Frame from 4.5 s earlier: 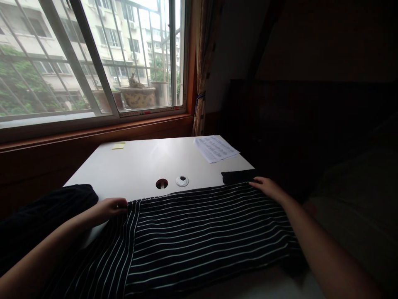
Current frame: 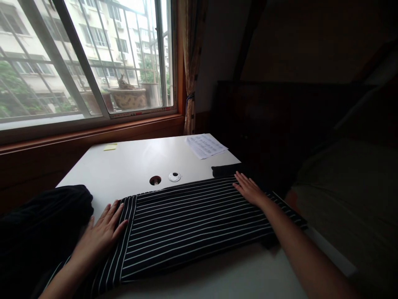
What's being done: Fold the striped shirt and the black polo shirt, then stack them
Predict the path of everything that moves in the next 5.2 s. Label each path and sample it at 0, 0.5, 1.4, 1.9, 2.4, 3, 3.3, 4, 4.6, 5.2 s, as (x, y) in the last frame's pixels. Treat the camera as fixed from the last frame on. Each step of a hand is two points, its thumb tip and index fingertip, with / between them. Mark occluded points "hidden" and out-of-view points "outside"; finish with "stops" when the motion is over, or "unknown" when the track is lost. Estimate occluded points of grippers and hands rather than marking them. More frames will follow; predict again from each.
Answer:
left hand: (123, 221)/(122, 205) (71, 239)/(78, 226) (53, 278)/(60, 267) (105, 241)/(111, 223) (140, 200)/(144, 190) (125, 201)/(124, 202) (124, 203)/(123, 204) (123, 199)/(122, 201) (122, 198)/(122, 198) (163, 210)/(163, 194)
right hand: (235, 185)/(235, 175) (230, 183)/(230, 173) (140, 248)/(132, 228) (146, 228)/(142, 211) (175, 196)/(172, 188) (202, 183)/(202, 183) (212, 183)/(212, 182) (234, 173)/(233, 175) (236, 173)/(234, 174) (202, 198)/(196, 185)

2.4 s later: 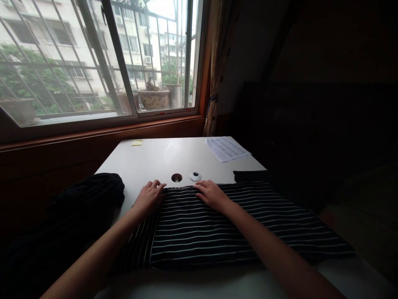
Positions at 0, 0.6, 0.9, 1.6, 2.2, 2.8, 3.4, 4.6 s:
left hand: (164, 194)/(167, 186) (151, 193)/(149, 194) (150, 194)/(149, 195) (149, 191)/(147, 193) (148, 190)/(148, 190) (185, 207)/(185, 191) (176, 204)/(176, 189) (144, 224)/(148, 204)
right hand: (197, 195)/(193, 187) (223, 187)/(223, 186) (234, 188)/(233, 187) (259, 181)/(258, 183) (262, 181)/(259, 182) (223, 201)/(217, 188) (262, 196)/(257, 184) (262, 196)/(259, 185)

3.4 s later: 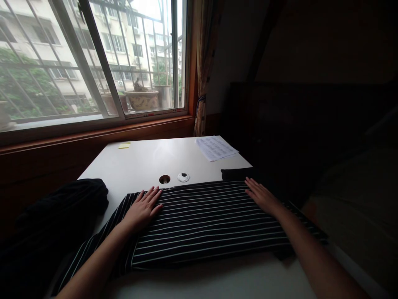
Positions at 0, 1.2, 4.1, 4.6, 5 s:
black shirt with white stripes: (195, 224) (195, 224) (190, 228) (165, 231) (161, 231)
left hand: (163, 206)/(163, 190) (129, 229)/(133, 208) (98, 252)/(106, 238) (98, 256)/(107, 241) (101, 256)/(111, 237)
right hand: (247, 192)/(244, 181) (248, 193)/(245, 181) (300, 218)/(303, 220) (188, 196)/(185, 194) (170, 227)/(169, 218)

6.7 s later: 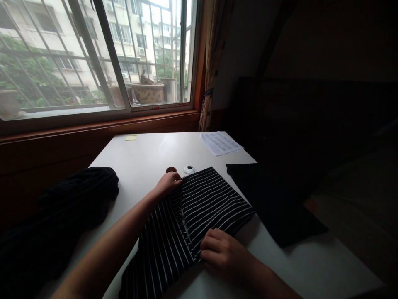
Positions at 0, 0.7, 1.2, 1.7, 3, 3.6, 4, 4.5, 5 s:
black shirt with white stripes: (187, 220) (185, 219) (186, 219) (177, 224) (180, 225) (189, 224) (184, 228) stops
left hand: (183, 181)/(181, 182) (178, 182)/(177, 181) (178, 179)/(177, 175) (147, 180)/(148, 173) (175, 278)/(176, 273) (183, 279)/(175, 278) (178, 187)/(176, 180) (169, 187)/(170, 182) (212, 190)/(212, 180)
right hand: (204, 259)/(206, 262) (202, 261)/(196, 257) (209, 254)/(199, 248) outside (239, 217)/(230, 214) (252, 227)/(245, 227) (245, 214)/(239, 216) (237, 202)/(235, 205) (232, 211)/(220, 202)

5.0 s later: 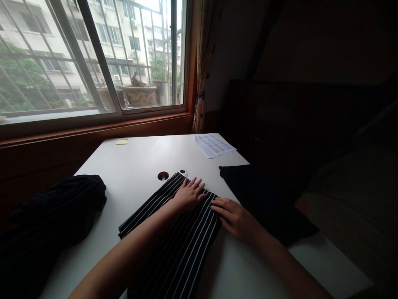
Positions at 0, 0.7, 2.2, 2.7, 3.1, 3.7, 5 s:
left hand: (204, 195)/(204, 184) (199, 193)/(199, 181) (233, 274)/(234, 238) outside/(237, 264) (207, 216)/(212, 204) (188, 186)/(185, 175) (166, 176)/(167, 166)
right hand: (224, 216)/(212, 207) (222, 235)/(208, 221) (233, 203)/(229, 208) (214, 203)/(205, 195) (210, 211)/(205, 198) (219, 220)/(216, 202) (216, 220)/(213, 200)

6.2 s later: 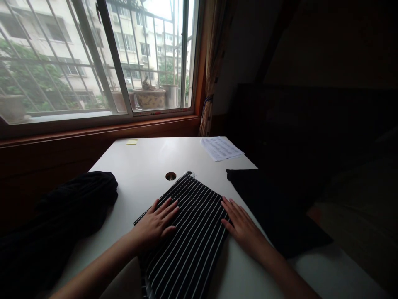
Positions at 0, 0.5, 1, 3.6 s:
black shirt with white stripes: (183, 235) (181, 233) (179, 218) (173, 208)
left hand: (174, 226)/(181, 206) (154, 213)/(159, 197) (146, 215)/(152, 202) unknown

